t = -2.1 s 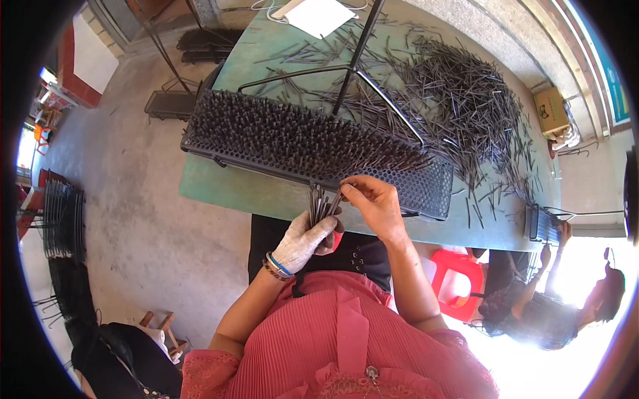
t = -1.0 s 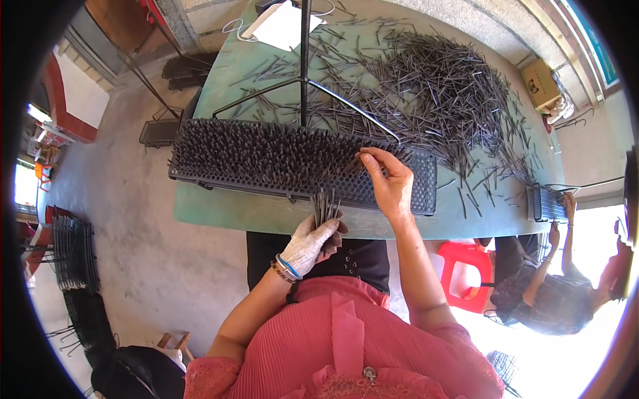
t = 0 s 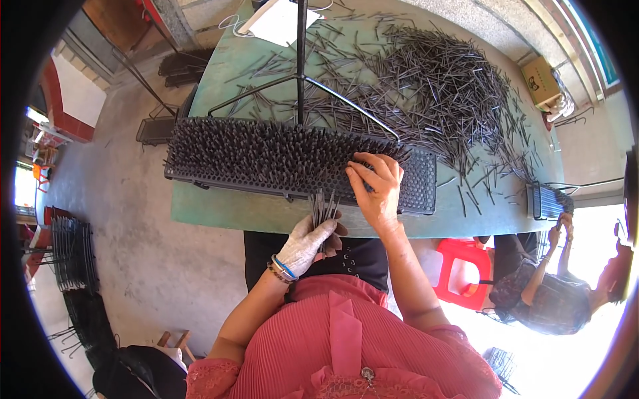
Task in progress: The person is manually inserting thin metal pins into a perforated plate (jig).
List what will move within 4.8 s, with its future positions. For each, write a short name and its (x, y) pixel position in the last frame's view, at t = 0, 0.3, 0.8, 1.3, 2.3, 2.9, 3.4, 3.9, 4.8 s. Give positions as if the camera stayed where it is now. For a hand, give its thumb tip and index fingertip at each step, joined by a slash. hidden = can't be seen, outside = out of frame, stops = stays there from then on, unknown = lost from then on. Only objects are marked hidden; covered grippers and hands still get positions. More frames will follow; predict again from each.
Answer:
left hand: (332, 221)/(337, 218) (332, 219)/(338, 217) (335, 223)/(347, 226) (328, 219)/(337, 220) (324, 219)/(330, 222) (328, 224)/(334, 224) (330, 222)/(338, 221) (329, 221)/(336, 221) (324, 217)/(331, 216)
right hand: (352, 172)/(354, 164) (349, 187)/(352, 179) (340, 204)/(340, 208) (352, 166)/(357, 157) (347, 169)/(347, 159) (342, 174)/(341, 160) (339, 172)/(338, 162) (336, 173)/(338, 162) (345, 168)/(345, 159)

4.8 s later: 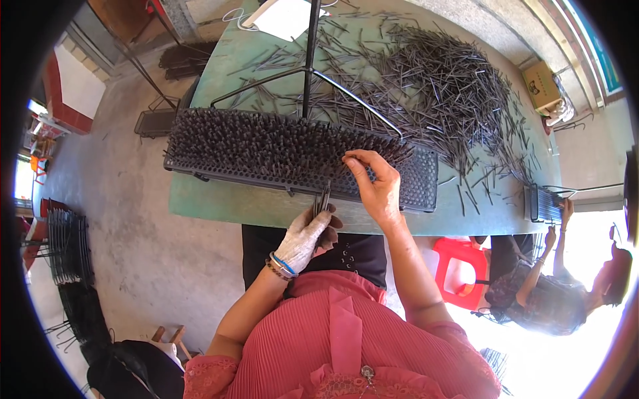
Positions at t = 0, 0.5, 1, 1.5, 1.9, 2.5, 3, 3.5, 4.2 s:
right hand: (349, 163)/(348, 154) (345, 168)/(346, 158) (339, 173)/(339, 162) (336, 172)/(335, 161) (337, 168)/(338, 162) (343, 173)/(343, 161) (342, 176)/(343, 162) (335, 192)/(337, 187) (341, 161)/(345, 153)

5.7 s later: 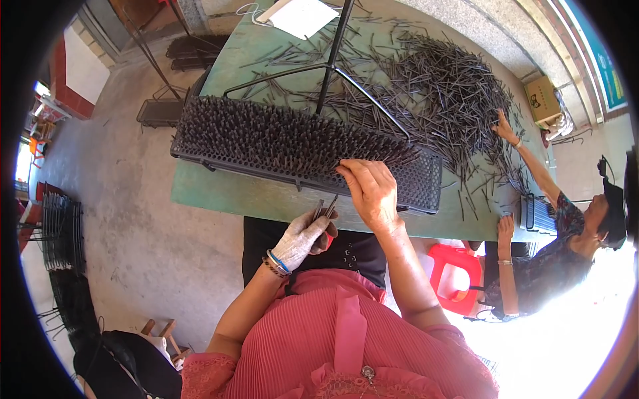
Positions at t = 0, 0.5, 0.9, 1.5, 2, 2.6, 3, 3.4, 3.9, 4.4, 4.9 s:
small bundle of thin dark metal pins: (326, 209) (324, 209) (323, 210) (322, 211) (323, 210) (326, 211) (320, 207) (325, 207) (302, 204) (322, 204) (304, 205)
right hand: (341, 173)/(347, 164) (341, 172)/(344, 164) (345, 167)/(347, 159) (340, 165)/(343, 157) (340, 166)/(342, 158) (330, 174)/(331, 162) (332, 197)/(336, 190) (335, 199)/(331, 195) (338, 232)/(326, 220) (338, 230)/(332, 221) (334, 162)/(341, 154)

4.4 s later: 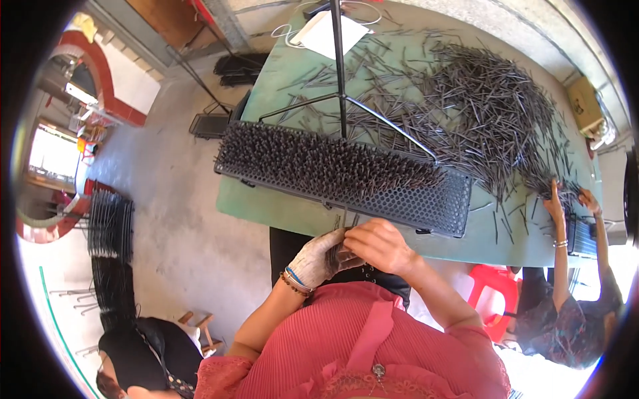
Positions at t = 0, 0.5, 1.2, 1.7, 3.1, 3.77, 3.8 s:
small bundle of thin dark metal pins: (345, 223) (330, 223) (332, 225) (335, 224) (387, 233) (384, 224) (383, 224)
left hand: (337, 230)/(353, 234) (332, 233)/(342, 227) (335, 234)/(345, 234) (337, 230)/(350, 235) (372, 238)/(381, 235) (382, 239)/(386, 244) (381, 237)/(385, 242)
right hand: (356, 249)/(349, 240) (356, 184)/(363, 177) (348, 194)/(349, 186) (353, 206)/(355, 194) (400, 232)/(402, 225) (395, 225)/(394, 216) (396, 224)/(396, 214)

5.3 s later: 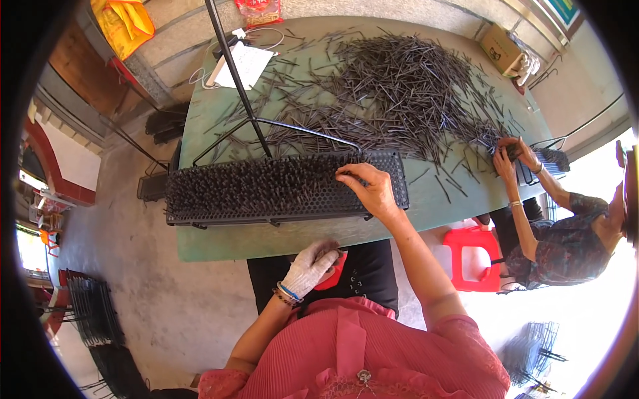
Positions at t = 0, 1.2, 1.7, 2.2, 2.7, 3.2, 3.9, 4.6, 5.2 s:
left hand: (334, 254)/(338, 246) (333, 258)/(337, 250) (331, 257)/(335, 250) (333, 258)/(336, 252) (329, 252)/(332, 242) (354, 97)/(328, 84) (365, 81)/(341, 77) (383, 94)/(352, 78) (360, 98)/(349, 86)
right hand: (343, 177)/(343, 168) (342, 177)/(345, 169) (342, 178)/(343, 170) (338, 181)/(337, 168) (409, 168)/(409, 160) (418, 188)/(419, 184) (416, 198)/(417, 193) stops

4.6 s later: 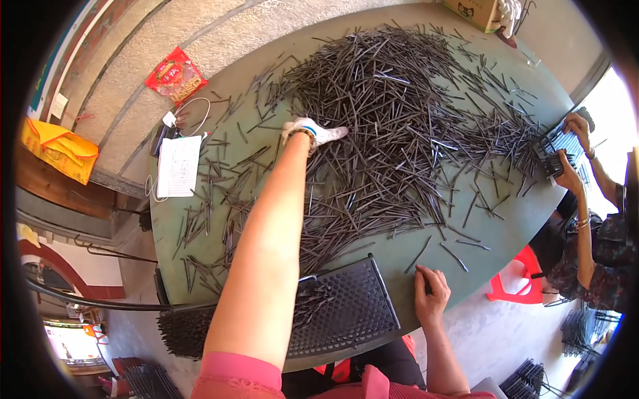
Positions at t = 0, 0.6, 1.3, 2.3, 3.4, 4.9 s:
large handful of thin dark metal pins: hidden hidden hidden (274, 142) (289, 165) (303, 186)
left hand: (340, 138)/(298, 127) (314, 153)/(298, 139) (316, 221)/(283, 181) (290, 147)/(277, 147) (293, 146)/(294, 153) (315, 173)/(320, 172)
right hand: (418, 274)/(418, 268) (415, 273)/(416, 267) (419, 268)/(419, 263) (418, 268)/(417, 262) (419, 270)/(419, 264) (395, 195)/(367, 183)

